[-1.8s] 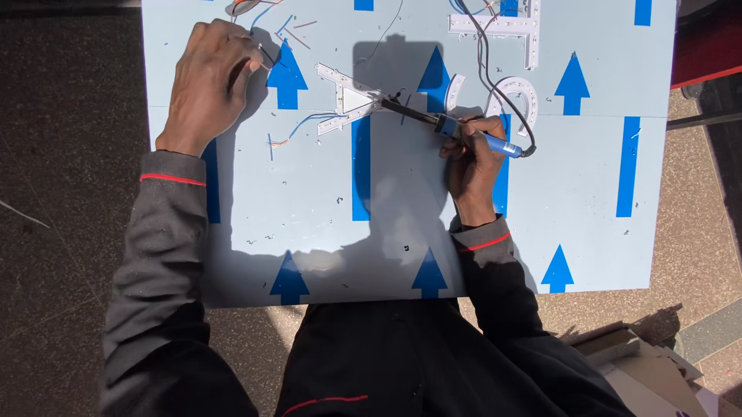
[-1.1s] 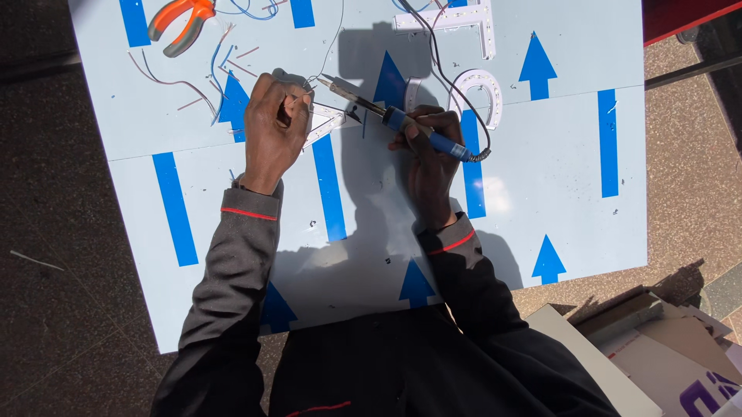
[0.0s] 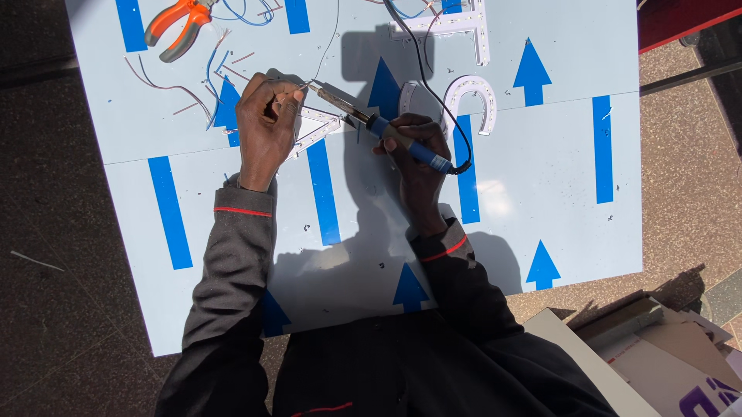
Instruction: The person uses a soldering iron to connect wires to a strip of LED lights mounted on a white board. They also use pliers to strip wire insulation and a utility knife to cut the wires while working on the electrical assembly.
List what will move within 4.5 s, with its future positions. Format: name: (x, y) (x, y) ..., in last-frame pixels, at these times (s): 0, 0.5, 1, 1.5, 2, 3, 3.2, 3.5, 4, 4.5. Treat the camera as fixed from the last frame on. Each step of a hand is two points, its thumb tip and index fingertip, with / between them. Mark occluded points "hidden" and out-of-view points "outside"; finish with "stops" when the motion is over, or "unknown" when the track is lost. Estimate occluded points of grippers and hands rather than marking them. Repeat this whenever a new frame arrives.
blue-handled soldering iron: (380, 127) (376, 127) (378, 126) (378, 126) (379, 126) (393, 121) (416, 104) (396, 128) (377, 152) (376, 151)
short blue wire piece: (301, 88) (300, 89) (301, 88) (303, 88) (301, 89) (288, 85) (268, 96) (290, 144) (300, 145) (300, 146)
left hand: (300, 91)/(301, 91) (299, 91)/(300, 91) (296, 93)/(301, 93) (299, 95)/(302, 93) (298, 92)/(301, 90) (285, 91)/(285, 89) (265, 100)/(265, 96) (279, 154)/(283, 155) (293, 150)/(296, 151) (293, 154)/(296, 155)
right hand: (388, 141)/(401, 131) (386, 141)/(397, 132) (392, 139)/(400, 129) (393, 141)/(403, 132) (392, 140)/(403, 130) (412, 134)/(419, 128) (426, 114)/(434, 112) (418, 130)/(424, 126) (395, 151)/(398, 147) (395, 152)/(399, 147)

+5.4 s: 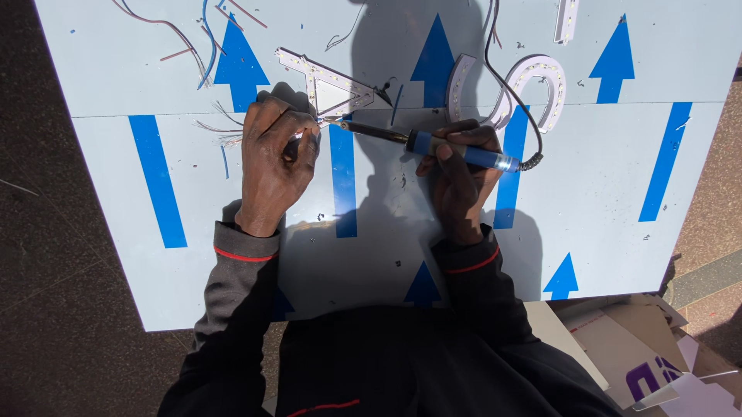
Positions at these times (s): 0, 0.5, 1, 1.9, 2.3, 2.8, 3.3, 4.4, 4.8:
blue-handled soldering iron: (421, 142) (424, 142) (422, 141) (411, 119) (409, 112) (419, 119) (419, 122) (475, 134) (490, 111)
left hand: (310, 128)/(317, 132) (310, 129)/(315, 133) (310, 130)/(315, 131) (312, 134)/(308, 137) (313, 134)/(311, 131) (315, 134)/(311, 130) (312, 135)/(310, 134) (301, 149)/(305, 134) (281, 135)/(285, 121)
right hand: (449, 147)/(453, 141) (450, 147)/(455, 142) (447, 147)/(453, 141) (431, 103)/(439, 103) (433, 94)/(440, 96) (448, 99)/(449, 104) (445, 105)/(446, 108) (516, 130)/(508, 136) (525, 112)/(516, 117)

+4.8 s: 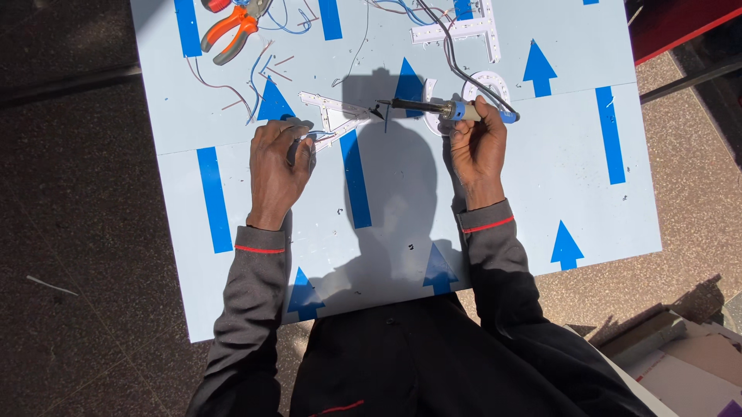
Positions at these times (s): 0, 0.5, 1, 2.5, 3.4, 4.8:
blue-handled soldering iron: (454, 110) (429, 94) (432, 114) (380, 100) (390, 106) (390, 106)
tangled bundle of red and blue wires: hidden hidden hidden outside (327, 110) (254, 166)
left hand: (306, 138)/(309, 130) (292, 133)/(294, 126) (277, 130)/(279, 122) outside (333, 120)/(330, 116) (301, 164)/(309, 163)
right hand: (479, 103)/(473, 108) (464, 105)/(453, 98) (471, 118)/(460, 110) (378, 73)/(361, 56) (354, 114)/(337, 118) (331, 162)/(323, 160)

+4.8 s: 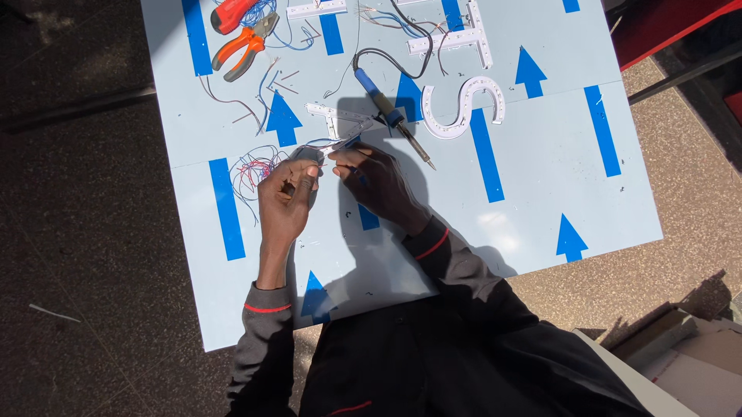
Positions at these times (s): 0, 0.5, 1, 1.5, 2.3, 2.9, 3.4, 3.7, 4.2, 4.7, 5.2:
blue-handled soldering iron: (391, 114) (391, 114) (391, 114) (391, 114) (387, 114) (429, 81) (405, 93) (401, 100) stops
short red wire piece: hidden (334, 173) (339, 191) (308, 183) (324, 140) (331, 108) (330, 112) stops
left hand: (311, 167)/(318, 166) (331, 177)/(333, 174) (336, 188)/(338, 185) (302, 184)/(305, 180) (316, 139)/(320, 144) (323, 110)/(327, 112) (314, 115)/(328, 114) (319, 112)/(330, 112) (323, 114)/(331, 109) (323, 118)/(330, 111) (324, 122)/(329, 114)
right hand: (339, 165)/(331, 163) (339, 175)/(341, 175) (345, 180)/(345, 186) (338, 173)/(335, 164) (382, 118)/(386, 108) (435, 76)/(437, 76) (410, 98)/(417, 93) (406, 103)/(415, 99) stops

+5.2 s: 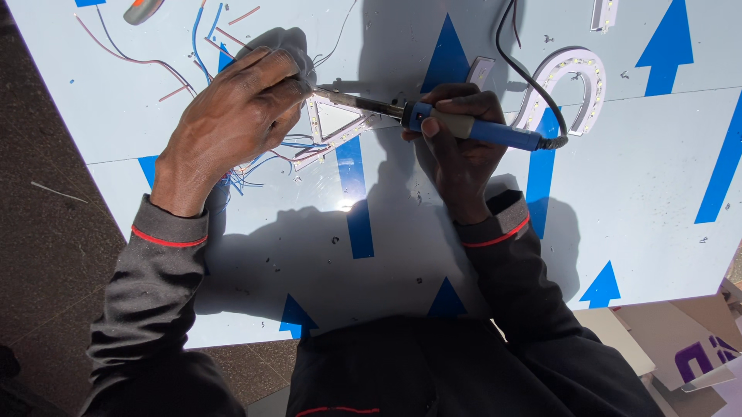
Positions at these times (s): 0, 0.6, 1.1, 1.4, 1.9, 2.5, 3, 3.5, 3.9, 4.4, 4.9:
blue-handled soldering iron: (420, 117) (435, 111) (476, 130) (485, 131) (426, 139) (420, 148) stops
short red wire piece: (313, 89) hidden hidden hidden hidden (311, 130) hidden hidden hidden hidden hidden
left hand: (299, 100)/(307, 85) (297, 110)/(310, 80) (300, 97)/(307, 80) (292, 91)/(303, 83) (279, 119)/(285, 113) (306, 145)/(297, 152) (304, 141)/(300, 147) (293, 140)/(297, 142) (292, 139)/(298, 134) (293, 138)/(296, 130) (295, 140)/(295, 124)
right hand: (428, 124)/(445, 109) (444, 120)/(460, 105) (501, 139)/(513, 127) (482, 91)/(513, 40) (410, 119)/(428, 87) (308, 102)/(310, 108) (300, 108)/(299, 109) (296, 111)/(300, 111) (303, 117)/(301, 111) (300, 115)/(298, 112) (296, 117)/(296, 111)

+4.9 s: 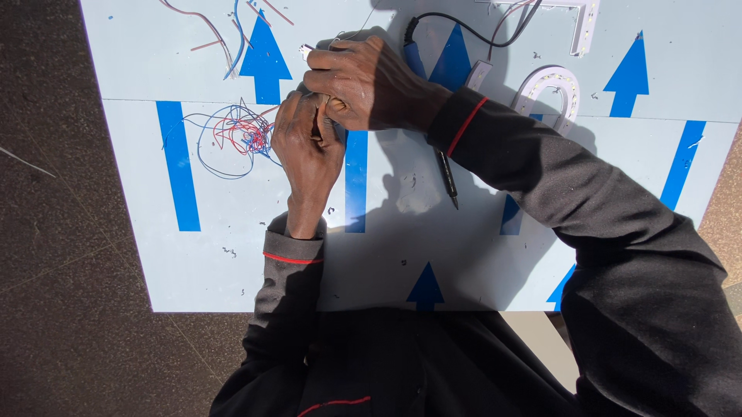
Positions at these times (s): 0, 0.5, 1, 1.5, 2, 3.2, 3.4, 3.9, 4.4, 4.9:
blue-handled soldering iron: (431, 131) (431, 131) (430, 126) (487, 57) (447, 114) (327, 36) (328, 36) (325, 37) (327, 39) (433, 52)
left hand: (324, 106)/(323, 95) (323, 106)/(325, 100) (331, 110)/(331, 108) (327, 104)/(327, 106) (332, 104)/(325, 108) (324, 106)/(321, 105) (324, 106)/(321, 105) (332, 121)/(327, 106) (337, 131)/(329, 106) (335, 130)/(333, 101)
right hand: (321, 95)/(322, 89) (332, 79)/(332, 84) (403, 116)/(427, 69) (509, 41)/(521, 40) (457, 122)/(473, 115) (325, 76)/(342, 89) (325, 86)/(338, 93) (324, 78)/(344, 95) (323, 86)/(341, 93) (445, 88)/(444, 72)

